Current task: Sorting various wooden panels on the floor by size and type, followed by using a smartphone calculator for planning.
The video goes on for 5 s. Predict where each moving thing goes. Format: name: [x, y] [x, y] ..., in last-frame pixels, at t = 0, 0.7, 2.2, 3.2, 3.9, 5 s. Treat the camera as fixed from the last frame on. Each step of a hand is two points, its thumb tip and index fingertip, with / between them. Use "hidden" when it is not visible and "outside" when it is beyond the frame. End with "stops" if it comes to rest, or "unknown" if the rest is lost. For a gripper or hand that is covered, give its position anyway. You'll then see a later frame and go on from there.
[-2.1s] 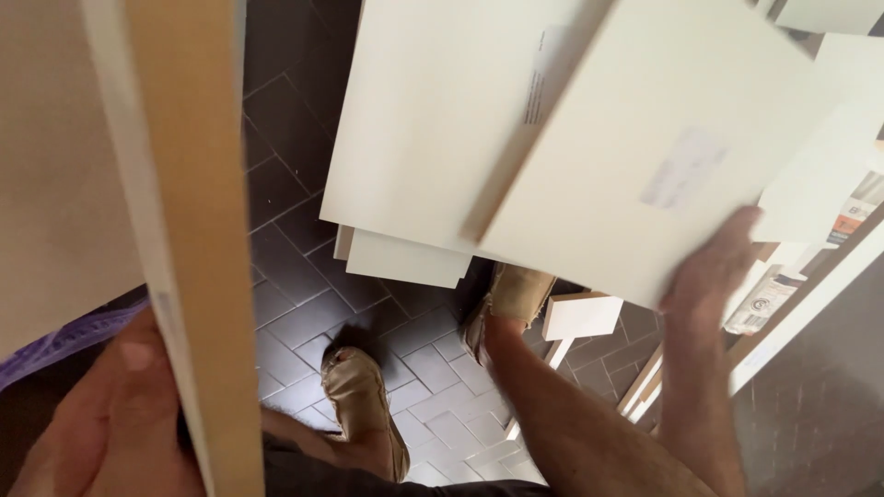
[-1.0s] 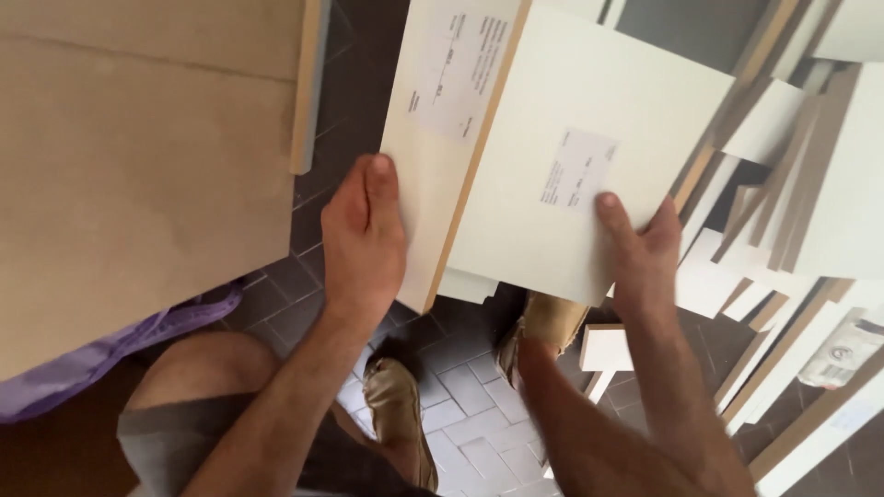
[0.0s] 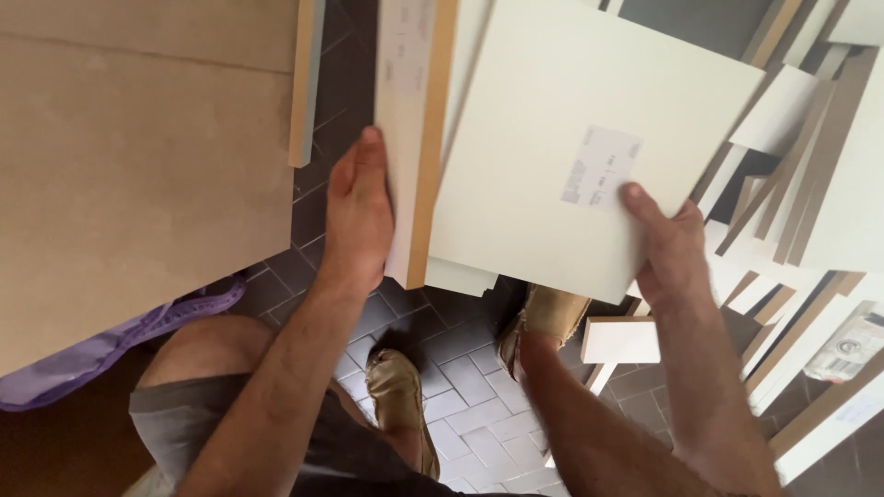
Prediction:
stack of square white panels: [587, 149] [811, 239] [550, 146] [808, 308] [785, 286] [743, 229]
bundle of narrow white boards: [414, 110] [323, 136] [375, 115] [325, 159] [375, 142] [413, 157]
left hand: [363, 126]/[409, 144] [285, 135]/[311, 143] [338, 124]/[368, 147] [275, 161]/[299, 213] [317, 168]/[339, 204] [360, 200]/[361, 234]
right hand: [618, 177]/[625, 178] outside/[870, 271] [594, 168]/[602, 154] [846, 293]/[816, 252] [837, 305]/[779, 255] [781, 304]/[748, 265]

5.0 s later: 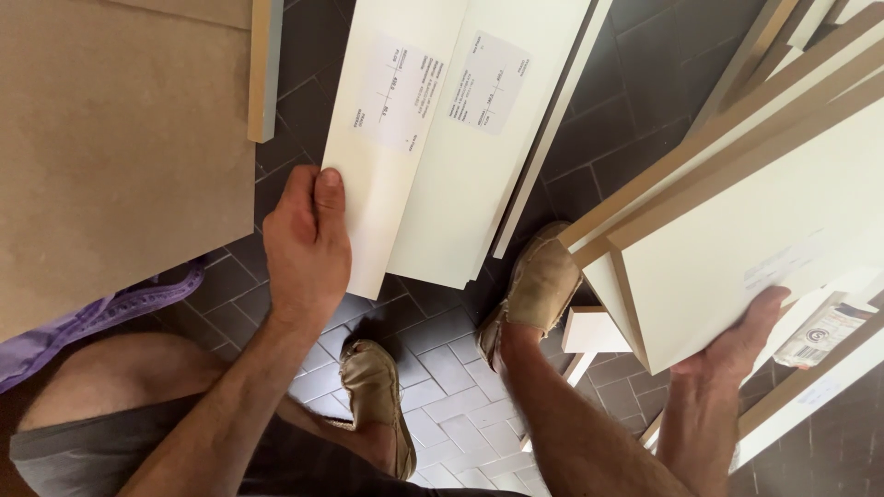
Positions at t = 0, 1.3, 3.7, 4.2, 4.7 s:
stack of square white panels: [746, 214] [664, 180] hidden hidden hidden
bundle of narrow white boards: [391, 124] [437, 127] hidden hidden hidden
left hand: [328, 174]/[330, 214] [437, 178]/[355, 135] unknown
right hand: [785, 296]/[746, 253] [713, 258]/[680, 217] unknown

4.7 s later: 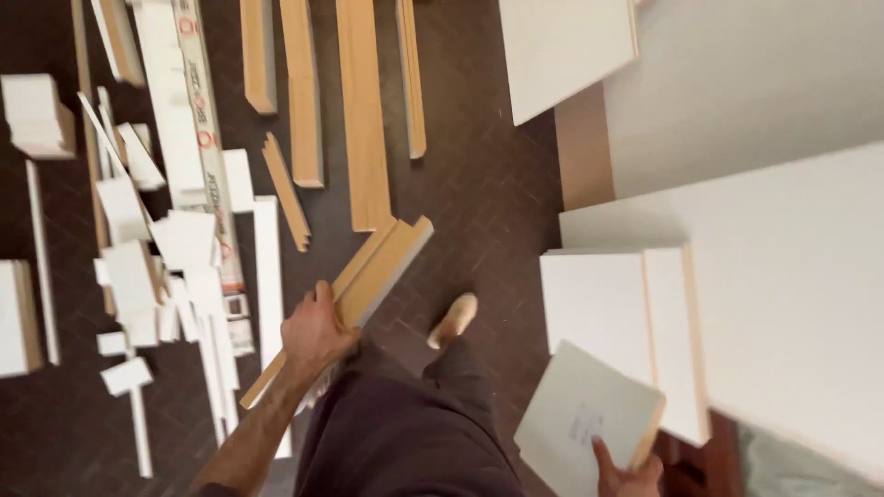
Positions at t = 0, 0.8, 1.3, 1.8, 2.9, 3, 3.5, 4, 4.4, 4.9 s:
stack of square white panels: [590, 414] [518, 127] [487, 163] [489, 151] [494, 154] [493, 153] [497, 151] [496, 148] [504, 134] [559, 59]
bundle of narrow white boards: [356, 293] [423, 201] [416, 190] stops
left hand: [349, 326]/[327, 305] [434, 208]/[412, 209] [424, 206]/[410, 196] [424, 208]/[406, 197] [420, 211]/[400, 192] [421, 211]/[400, 193] [434, 168]/[419, 168] [478, 142]/[467, 152] [489, 118]/[476, 132] [550, 20]/[525, 44]
right hand: [592, 446]/[636, 452] [527, 132]/[545, 120] [489, 160]/[502, 159] [491, 150]/[505, 150] [497, 153]/[512, 152] [496, 150]/[511, 151] [505, 150]/[520, 151] [511, 148]/[517, 151] [528, 132]/[529, 143] [600, 61]/[590, 82]

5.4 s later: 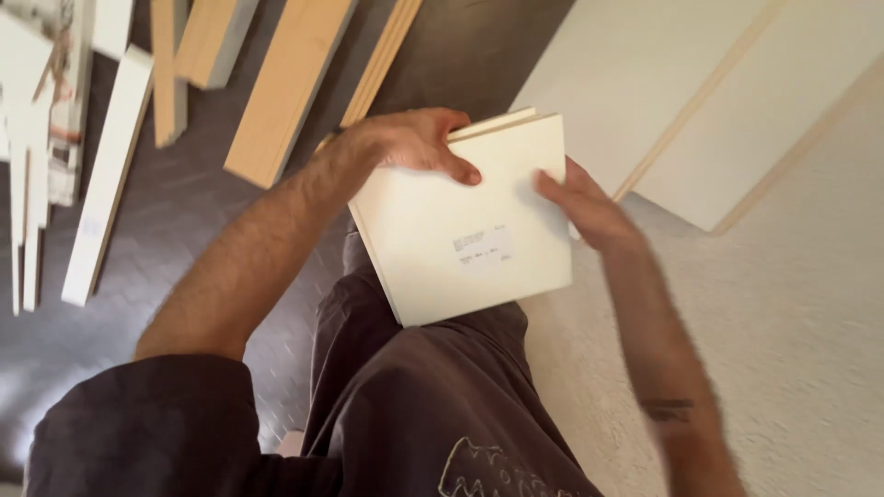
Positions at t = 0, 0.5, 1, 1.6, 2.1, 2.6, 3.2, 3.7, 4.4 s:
stack of square white panels: [467, 221] [645, 28] outside hidden hidden hidden hidden hidden hidden
left hand: [481, 190]/[472, 155] outside outside unknown
right hand: [525, 172]/[531, 148] outside/[745, 11] outside unknown

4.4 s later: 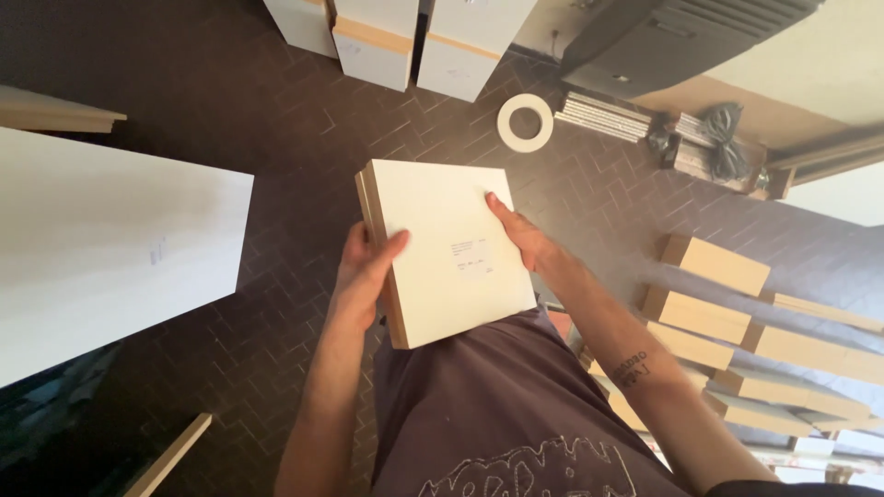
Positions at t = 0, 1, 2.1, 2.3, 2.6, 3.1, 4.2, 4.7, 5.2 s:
stack of square white panels: [446, 251] [478, 174] [528, 136] [493, 119] [471, 109] [454, 98] [450, 81] stops
left hand: [415, 227]/[385, 215] [441, 147]/[417, 148] [560, 125]/[558, 81] [514, 118]/[510, 85] [474, 117]/[477, 95] [447, 109]/[460, 90] [435, 74]/[425, 64] stops
right hand: [464, 188]/[461, 216] [555, 103]/[545, 138] [606, 104]/[568, 108] [572, 106]/[531, 125] [510, 148]/[491, 152] [453, 178]/[445, 178] [482, 79]/[488, 84] stops

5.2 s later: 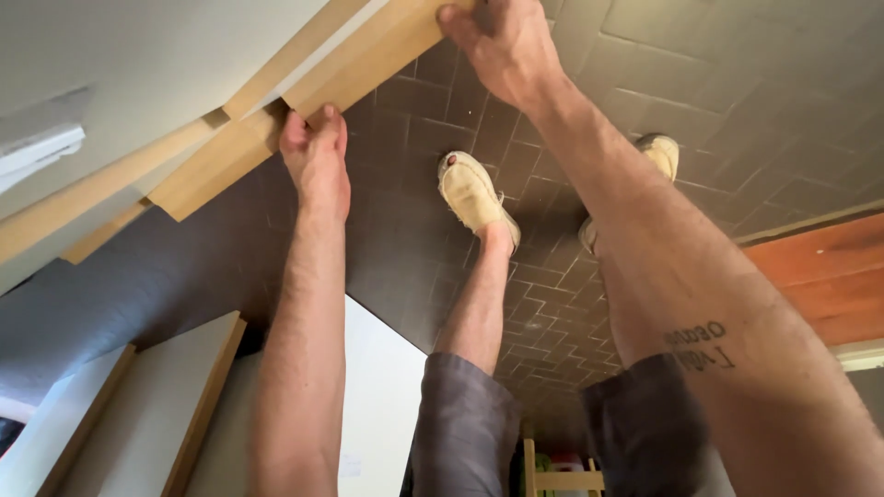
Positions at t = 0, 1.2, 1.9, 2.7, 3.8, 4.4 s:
stack of square white panels: [373, 52] [415, 69] stops
left hand: [333, 105]/[321, 87] [332, 133]/[310, 135] outside outside outside outside
right hand: [452, 4]/outside [572, 92]/[604, 64] outside outside outside outside

